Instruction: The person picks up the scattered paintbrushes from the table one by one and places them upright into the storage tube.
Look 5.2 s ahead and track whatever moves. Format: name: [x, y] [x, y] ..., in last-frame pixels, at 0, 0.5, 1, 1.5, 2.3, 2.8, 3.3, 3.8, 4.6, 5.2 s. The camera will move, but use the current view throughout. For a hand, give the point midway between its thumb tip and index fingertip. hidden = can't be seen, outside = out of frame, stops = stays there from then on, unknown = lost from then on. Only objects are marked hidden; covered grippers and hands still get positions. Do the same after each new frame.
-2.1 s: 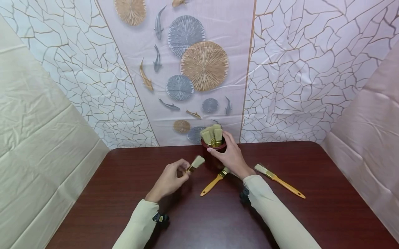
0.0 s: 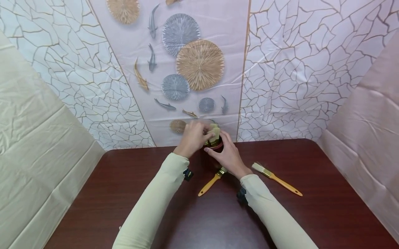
yellow-handled paintbrush: [277, 179] [277, 179] [277, 179] [277, 179] [277, 179] [277, 179] [277, 179] [273, 178] [257, 149] [234, 121]
left hand: [217, 134] [211, 126] [204, 139] [213, 143] [216, 137] stops
right hand: [214, 138] [215, 138] [220, 135] [220, 135] [222, 134] [249, 146] [276, 172] [269, 174] [256, 141] [234, 110]

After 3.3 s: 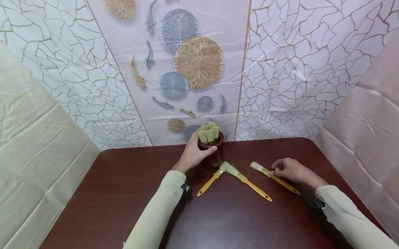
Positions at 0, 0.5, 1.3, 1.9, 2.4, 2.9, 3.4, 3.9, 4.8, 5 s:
yellow-handled paintbrush: [275, 178] [272, 177] [257, 148] [234, 120] [220, 124] [215, 137] [215, 140] hidden hidden hidden
right hand: [275, 171] [267, 173] [255, 140] [233, 109] [222, 112] [220, 128] [223, 129] [241, 152] [242, 176] [242, 179]

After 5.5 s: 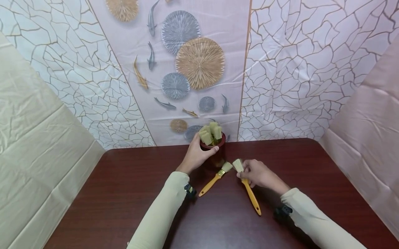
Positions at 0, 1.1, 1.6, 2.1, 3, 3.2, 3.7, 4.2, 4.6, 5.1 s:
yellow-handled paintbrush: [247, 187] [221, 119] [213, 134] hidden hidden hidden hidden hidden hidden hidden
yellow-handled paintbrush: [215, 179] [215, 179] [215, 179] [215, 179] [215, 179] [215, 179] [216, 180] [241, 183] stops
right hand: [243, 174] [223, 107] [215, 121] [214, 129] [228, 160] [228, 175] [226, 176] [241, 177] stops

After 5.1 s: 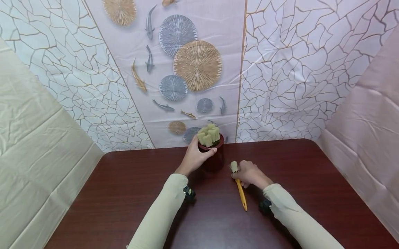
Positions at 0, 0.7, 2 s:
yellow-handled paintbrush: [239, 185] [236, 145] [216, 140]
right hand: [239, 178] [235, 135] [220, 135]

